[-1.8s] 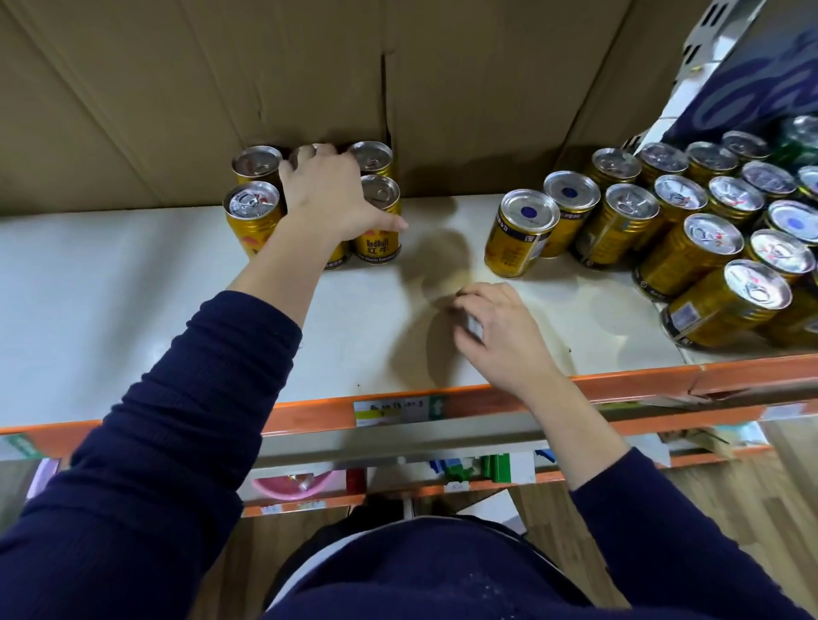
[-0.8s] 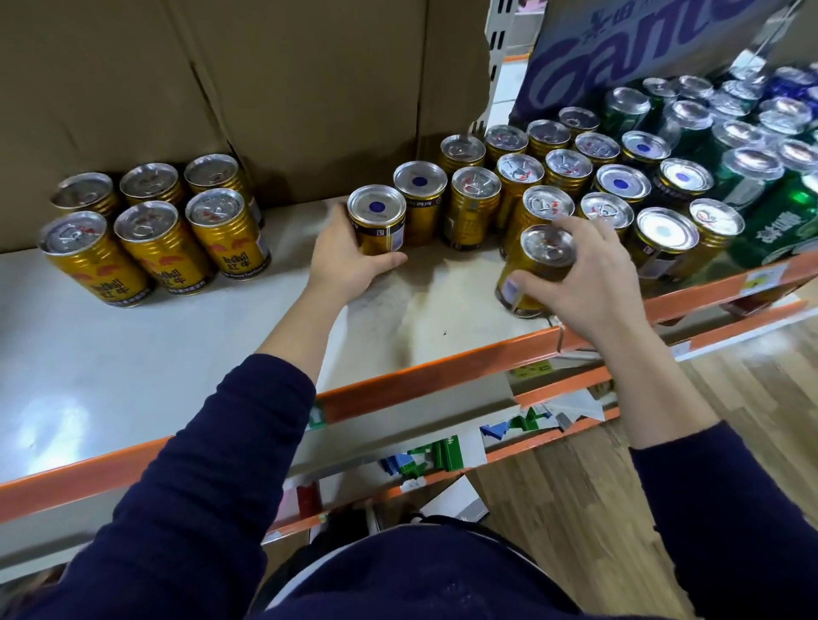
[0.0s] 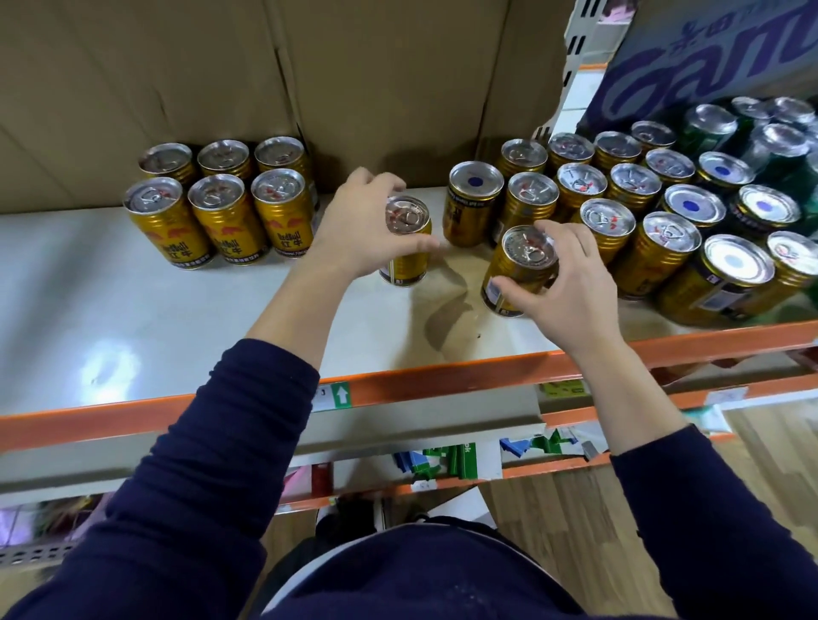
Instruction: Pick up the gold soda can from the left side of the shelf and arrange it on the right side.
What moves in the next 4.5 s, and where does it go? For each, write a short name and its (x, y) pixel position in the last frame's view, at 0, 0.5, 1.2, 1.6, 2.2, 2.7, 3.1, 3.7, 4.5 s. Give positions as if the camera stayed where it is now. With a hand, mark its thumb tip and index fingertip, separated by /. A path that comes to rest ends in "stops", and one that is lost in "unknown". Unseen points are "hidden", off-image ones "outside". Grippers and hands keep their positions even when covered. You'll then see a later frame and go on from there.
gold soda can: (405, 239) (402, 239) (168, 287) (150, 277) (149, 265) stops
gold soda can: (519, 268) (520, 269) (288, 277) (280, 280) (272, 280) (219, 259) stops
left hand: (435, 241)/(406, 181) (434, 245)/(383, 201) (177, 295)/(155, 245) (171, 279)/(136, 232) (163, 271)/(128, 219) (145, 328)/(136, 314) (143, 329)/(137, 317) (333, 301)/(341, 286) (485, 227)/(455, 191)
right hand: (496, 276)/(539, 222) (510, 263)/(546, 222) (290, 287)/(278, 219) (247, 288)/(284, 221) (246, 289)/(276, 238) (194, 263)/(208, 209) (198, 260)/(213, 205) (428, 251)/(436, 225) (512, 216)/(531, 192)

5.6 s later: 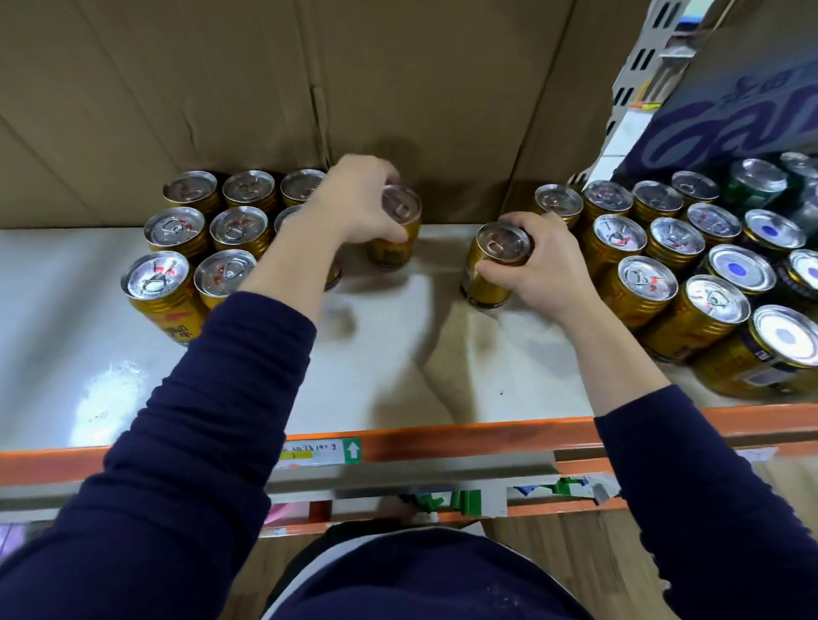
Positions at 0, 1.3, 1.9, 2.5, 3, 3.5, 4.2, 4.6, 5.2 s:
gold soda can: (396, 224) (368, 199) stops
gold soda can: (495, 263) (488, 258) (428, 212) (414, 209) (419, 199) stops
gold soda can: (557, 203) (557, 203) (557, 203) (557, 203) (557, 203) (555, 221) (523, 256) (399, 258) (368, 248)
gold soda can: (635, 290) (635, 290) (635, 290) (635, 290) (635, 290) (621, 297) (623, 296) (513, 291) (497, 290)
left hand: (400, 234)/(392, 190) (393, 314)/(382, 283) (383, 321)/(368, 290) (385, 320)/(371, 291) (481, 304)/(481, 281) (574, 233)/(546, 187) (552, 260)/(531, 216) (429, 260)/(402, 216) (382, 251)/(368, 193)
right hand: (479, 265)/(498, 220) (470, 254)/(506, 221) (415, 217)/(431, 166) (428, 224)/(435, 180) (638, 277)/(655, 254) (619, 298)/(646, 259) (610, 297)/(642, 260) (500, 294)/(524, 254) (479, 292)/(503, 250)

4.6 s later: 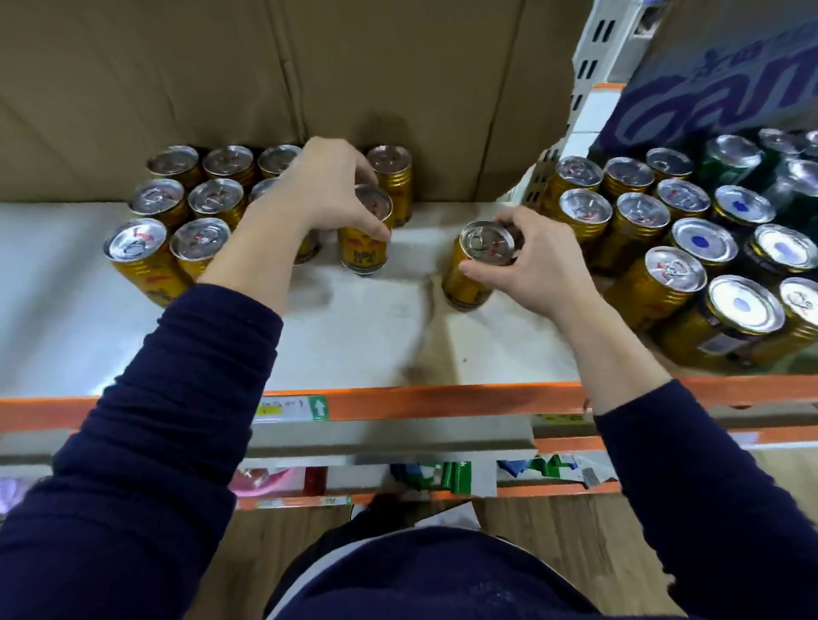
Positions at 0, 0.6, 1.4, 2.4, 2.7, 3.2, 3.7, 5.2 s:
gold soda can: (366, 229) (336, 220) (334, 206) stops
gold soda can: (477, 263) (456, 262) (383, 218) (393, 210) stops
gold soda can: (582, 216) (582, 216) (582, 216) (582, 216) (574, 231) (506, 250) (333, 273) (284, 255)
gold soda can: (657, 285) (657, 285) (657, 285) (657, 285) (675, 290) (654, 291) (496, 296) (307, 263)
left hand: (391, 230)/(370, 189) (350, 223)/(337, 167) (331, 312)/(332, 292) (521, 256)/(519, 231) (611, 224)/(579, 184) (533, 247)/(509, 211) (348, 275)/(333, 225) (310, 335)/(313, 325)
right hand: (459, 263)/(486, 226) (439, 261)/(467, 222) (366, 219)/(406, 177) (650, 270)/(682, 239) (643, 302)/(665, 245) (598, 295)/(622, 244) (468, 299)/(477, 241) (340, 272)/(364, 227)

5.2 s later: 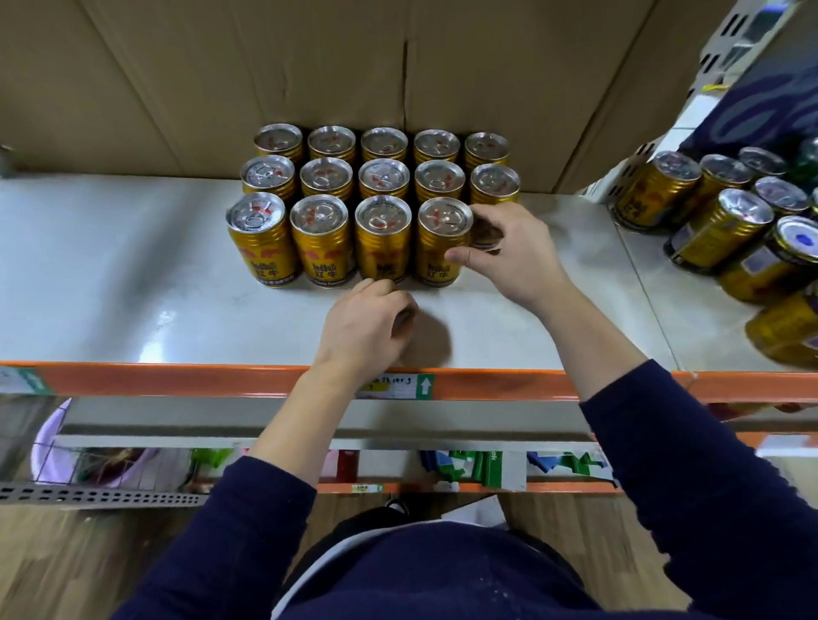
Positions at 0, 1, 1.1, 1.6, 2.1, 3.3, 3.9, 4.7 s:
gold soda can: (441, 240) hidden hidden (458, 235) stops
gold soda can: (720, 230) (726, 230) (723, 230) (594, 246) (574, 246) (506, 247) (514, 241) (514, 241)
gold soda can: (786, 330) outside (816, 313) (706, 279) (681, 287) (615, 253) (603, 234) (539, 174)
left hand: (415, 315)/(415, 306) (765, 230)/(733, 189) (766, 232)/(732, 186) (630, 243)/(593, 204) (604, 254)/(575, 210) (539, 254)/(512, 201) (536, 293)/(525, 283) (521, 316)/(510, 307)
right hand: (452, 253)/(471, 211) (812, 333)/outside (809, 329)/(814, 274) (723, 265)/(734, 248) (673, 313)/(649, 254) (595, 257)/(611, 208) (590, 238)/(598, 195) (536, 183)/(554, 142)

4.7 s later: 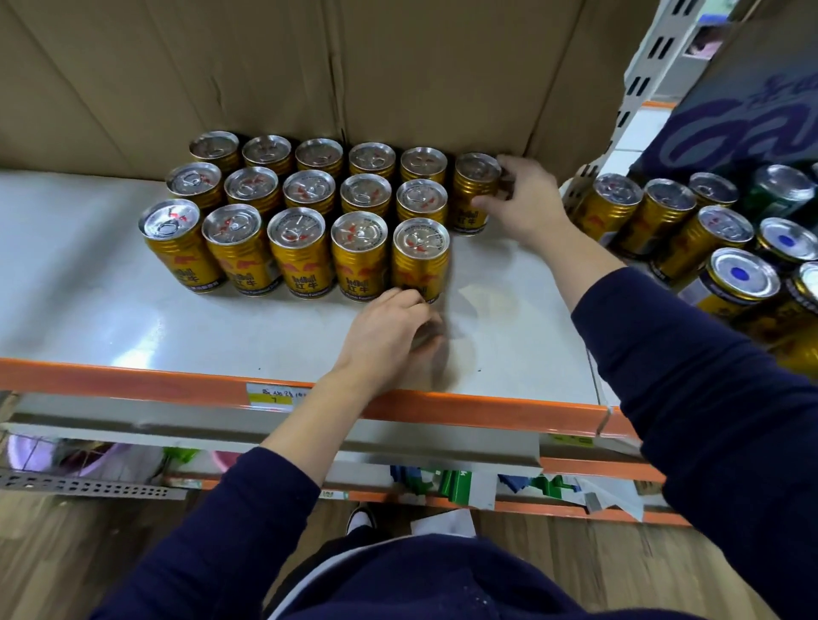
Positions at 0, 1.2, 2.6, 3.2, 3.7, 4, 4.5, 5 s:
gold soda can: (473, 192) (478, 174) stops
gold soda can: (605, 208) (580, 237) (498, 245) (473, 228) (478, 213) stops
gold soda can: (726, 284) (707, 284) (592, 268) (567, 269) (531, 277) (478, 264) (484, 271) (484, 271)
gold soda can: (798, 354) (798, 354) (798, 354) (798, 354) (798, 354) (798, 354) (798, 354) outside
left hand: (439, 337)/(431, 327) (614, 231)/(575, 204) (535, 245)/(500, 210) (494, 232)/(466, 181) (468, 337)/(465, 326) (444, 333)/(441, 327) (473, 335)/(474, 322) (655, 322)/(649, 300)
right hand: (471, 201)/(494, 160) (703, 274)/(728, 264) (581, 275)/(600, 222) (554, 275)/(578, 227) (512, 272)/(539, 230) (454, 274)/(488, 222) (529, 254)/(539, 235) (817, 335)/outside

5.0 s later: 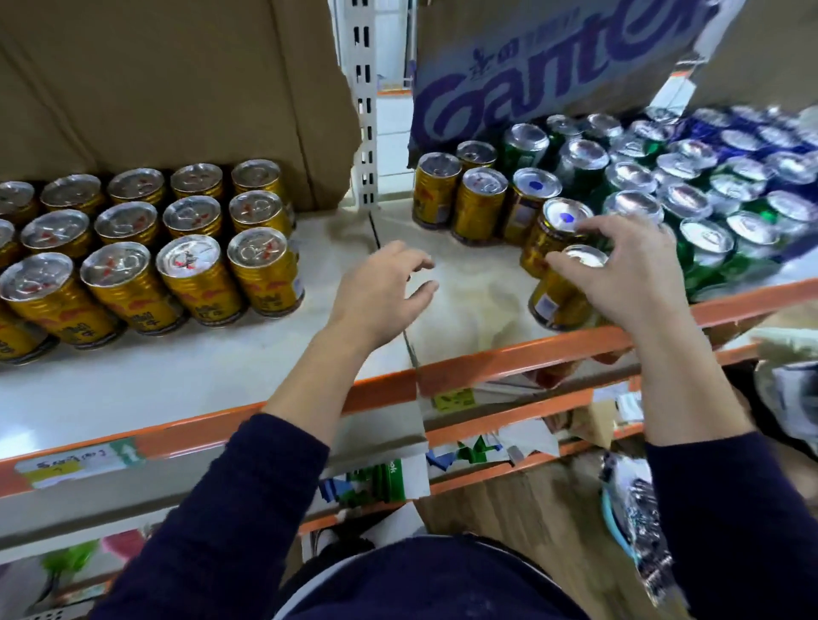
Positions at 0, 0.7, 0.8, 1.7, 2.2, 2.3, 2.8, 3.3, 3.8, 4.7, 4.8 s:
gold soda can: (479, 205) (479, 205) (479, 205) (466, 222) (329, 227) (322, 231) (318, 207) (313, 194) (320, 193) (295, 183) (295, 183)
gold soda can: (567, 286) (576, 284) (559, 280) (530, 272) (415, 269) (409, 268) (406, 265) (406, 263) (407, 258) (331, 236) (319, 226)
left hand: (434, 280)/(431, 262) (475, 179)/(480, 182) (456, 152)/(467, 156) (489, 203)/(459, 183) (355, 203)/(315, 186) (349, 207)/(310, 189) (322, 207)/(326, 167) (320, 201)/(303, 157) (328, 192)/(316, 167) (315, 334)/(309, 328) (315, 334)/(308, 328)
right hand: (549, 257)/(575, 229) (544, 285)/(559, 247) (532, 282)/(545, 247) (512, 268)/(523, 237) (408, 300)/(407, 242) (399, 297)/(400, 243) (392, 294)/(399, 239) (391, 289)/(399, 239) (387, 262)/(397, 220) (332, 251)/(322, 205) (329, 241)/(314, 202)

